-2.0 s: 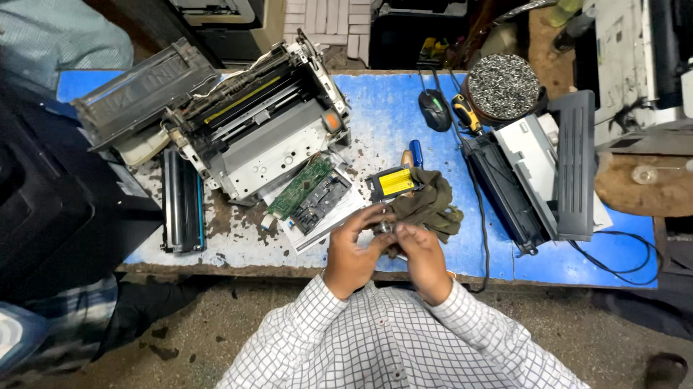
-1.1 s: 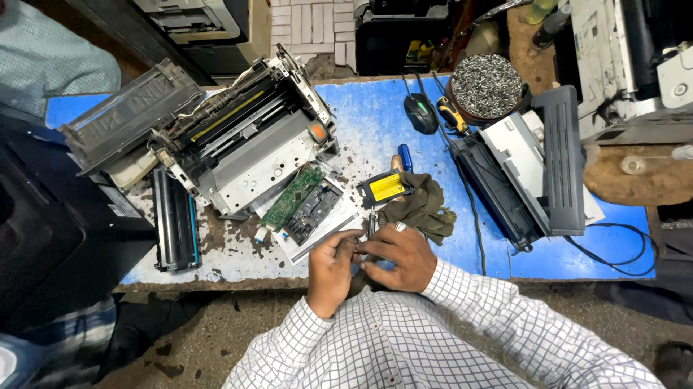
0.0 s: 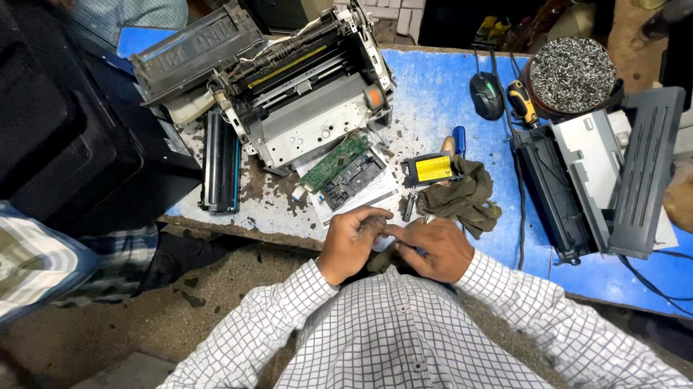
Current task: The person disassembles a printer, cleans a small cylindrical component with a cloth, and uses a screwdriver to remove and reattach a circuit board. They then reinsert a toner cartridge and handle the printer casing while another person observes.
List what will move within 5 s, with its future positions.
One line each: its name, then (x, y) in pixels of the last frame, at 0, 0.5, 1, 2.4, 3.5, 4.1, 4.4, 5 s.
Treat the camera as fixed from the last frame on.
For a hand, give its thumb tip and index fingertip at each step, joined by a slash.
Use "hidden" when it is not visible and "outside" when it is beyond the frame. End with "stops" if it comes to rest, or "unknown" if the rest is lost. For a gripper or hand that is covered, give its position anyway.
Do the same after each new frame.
small round metal rotor: (383, 232) (380, 234) (383, 235) (375, 234) (413, 254) (441, 252) (435, 248) (433, 242)
small motor circuit board with copper coils: hidden hidden hidden outside (595, 283) (457, 249) (451, 246) (450, 244)
left hand: (381, 223)/(389, 220) (376, 218)/(388, 239) (378, 222)/(392, 233) (375, 240)/(374, 228) (419, 265)/(420, 242) (453, 266)/(436, 241) (447, 261)/(428, 237) (442, 251)/(426, 234)
right hand: (403, 252)/(385, 228) (417, 219)/(396, 206) (419, 226)/(421, 222) unknown

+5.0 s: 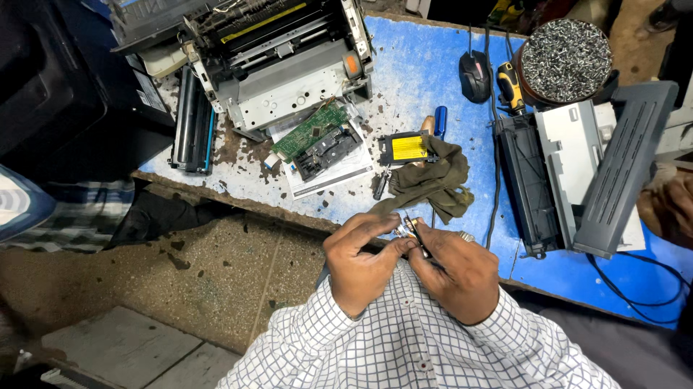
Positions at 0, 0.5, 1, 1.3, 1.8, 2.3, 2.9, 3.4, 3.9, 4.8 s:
small round metal rotor: (402, 229) (395, 218) (409, 207) (391, 198) (382, 181) (379, 176) (361, 169) (351, 173) (350, 175) (399, 162)
small motor circuit board with copper coils: (416, 232) (404, 221) (410, 212) (392, 199) (381, 182) (379, 178) (362, 169) (352, 173) (351, 174) (399, 164)
left hand: (409, 239)/(394, 220) (402, 227)/(396, 215) (337, 221)/(330, 210) (330, 181)/(313, 154) (339, 165)/(336, 151) (345, 147)/(344, 147) (347, 166)/(349, 161) (343, 171)/(344, 163) (340, 173)/(340, 165) (329, 175)/(328, 171)
right hand: (413, 249)/(419, 224) (406, 247)/(406, 224) (412, 224)/(412, 214) (396, 211)/(399, 201) (383, 191)/(380, 188) (381, 189)/(380, 182) (370, 185)/(371, 175) (358, 187)/(361, 174) (358, 191)/(361, 177) (402, 174)/(407, 166)

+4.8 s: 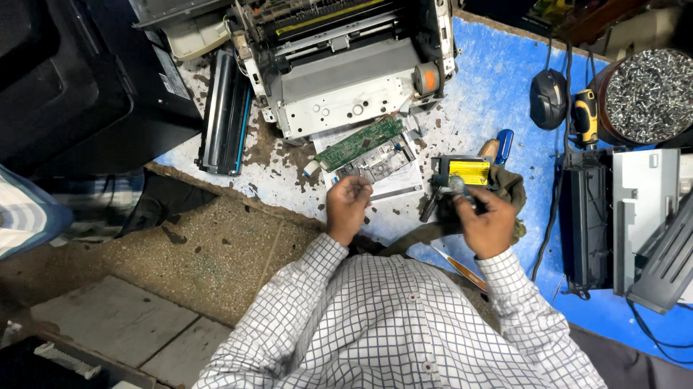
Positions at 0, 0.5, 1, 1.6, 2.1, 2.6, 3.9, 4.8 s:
small round metal rotor: (456, 185) (446, 201) (432, 203) (421, 219) (410, 230) (485, 192) (432, 204) (420, 219)
small motor circuit board with copper coils: (460, 191) (453, 209) (441, 210) (433, 227) (425, 237) (488, 196) (435, 211) (435, 230)
left hand: (371, 189)/(371, 184) (405, 189)/(410, 187) (423, 198)/(424, 191) (410, 211)/(409, 198) (398, 230)/(401, 217) (371, 203)/(368, 199) (418, 195)/(423, 192) (401, 207)/(408, 197)
right hand: (459, 199)/(464, 190) (451, 214)/(455, 206) (441, 217)/(445, 204) (431, 236)/(434, 222) (422, 248)/(423, 231) (480, 205)/(485, 199) (439, 222)/(444, 207) (430, 238)/(429, 224)

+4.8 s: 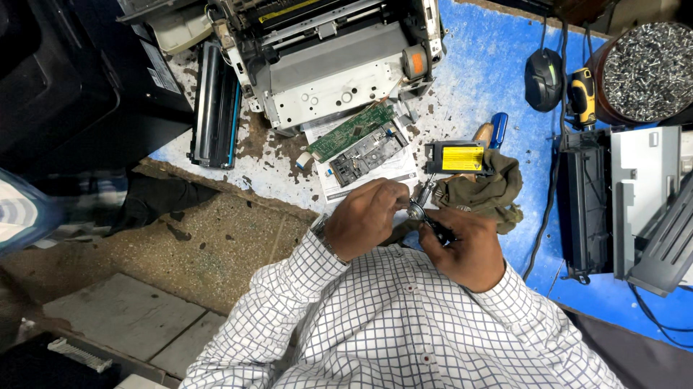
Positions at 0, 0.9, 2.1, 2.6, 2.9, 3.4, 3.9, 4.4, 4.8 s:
small round metal rotor: (415, 212) (412, 216) (372, 168) (372, 166) (370, 165) (370, 164) (373, 160) stops
olive green cloth: (485, 191) (485, 191) (485, 191) (485, 191) (485, 191) (485, 191) (485, 191) (485, 191) (462, 202)
small motor circuit board with copper coils: (430, 223) (424, 221) (381, 164) (382, 163) (379, 163) (380, 162) (375, 160) (382, 151) (382, 151)
left hand: (396, 200)/(402, 190) (391, 211)/(397, 207) (372, 180)/(370, 164) (369, 184)/(363, 176) (368, 186)/(366, 176) (368, 186)/(368, 175) (364, 185)/(369, 174) (360, 186)/(365, 173) (407, 192)/(410, 184)
right hand: (426, 232)/(425, 217) (423, 233)/(419, 221) (386, 167)/(388, 154) (386, 161)/(387, 149) (384, 159)/(388, 148) (383, 157)/(390, 151) (381, 169)/(386, 154) (413, 178)/(417, 150) (471, 181)/(480, 144)

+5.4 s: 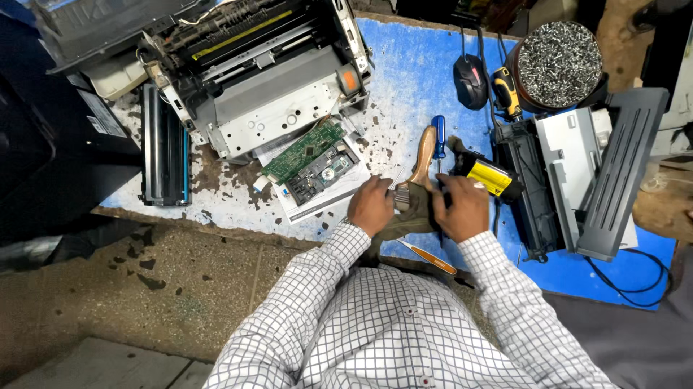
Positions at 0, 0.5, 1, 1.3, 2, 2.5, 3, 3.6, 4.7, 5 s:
black cover with yellow label: (487, 177) (484, 191) stops
blue-handled screwdriver: (439, 137) (438, 137) (581, 171) (620, 198) (629, 200) (632, 200) (607, 189) (512, 192) (409, 152) (405, 150)
left hand: (387, 195)/(389, 186) (385, 146)/(386, 142) (383, 136)/(386, 116) (387, 123)/(387, 110) (388, 135)/(388, 131) (394, 136)/(397, 129) (370, 185)/(374, 184) (340, 204)/(344, 206) (314, 211)/(319, 212) (315, 207)/(316, 206)
right hand: (439, 190)/(443, 177) (433, 171)/(448, 172) (517, 174)/(512, 170) (538, 192)/(532, 188) (537, 185)/(545, 183) (539, 190)/(546, 185) (510, 192)/(518, 183) (428, 200)/(439, 196) (367, 166)/(365, 165) (364, 166)/(362, 167)

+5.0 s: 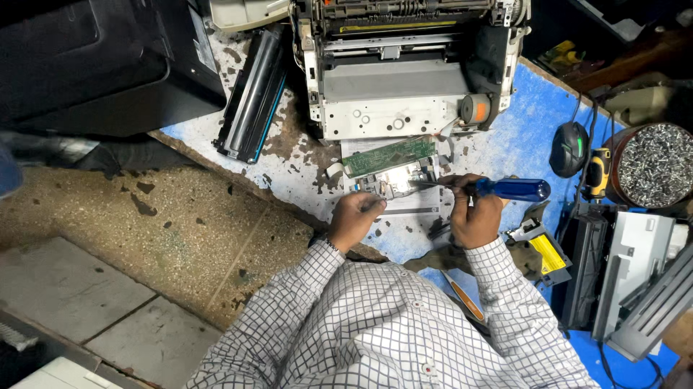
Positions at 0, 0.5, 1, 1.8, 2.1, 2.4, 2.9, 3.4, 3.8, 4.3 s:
blue-handled screwdriver: (511, 189) (470, 196) (465, 193) (477, 192) (478, 179) (482, 178) (472, 180) (456, 176) (472, 177) (485, 177)
left hand: (383, 205)/(381, 205) (417, 198)/(417, 182) (429, 191)/(429, 182) (401, 198)/(389, 165) stops
right hand: (459, 188)/(456, 188) (433, 191)/(445, 186) (436, 204)/(468, 171) (454, 192)/(481, 190) (452, 174)/(484, 179) (452, 176)/(489, 181) (451, 178)/(481, 175) (436, 183)/(471, 182) (445, 181)/(489, 177) (461, 176)/(496, 174)

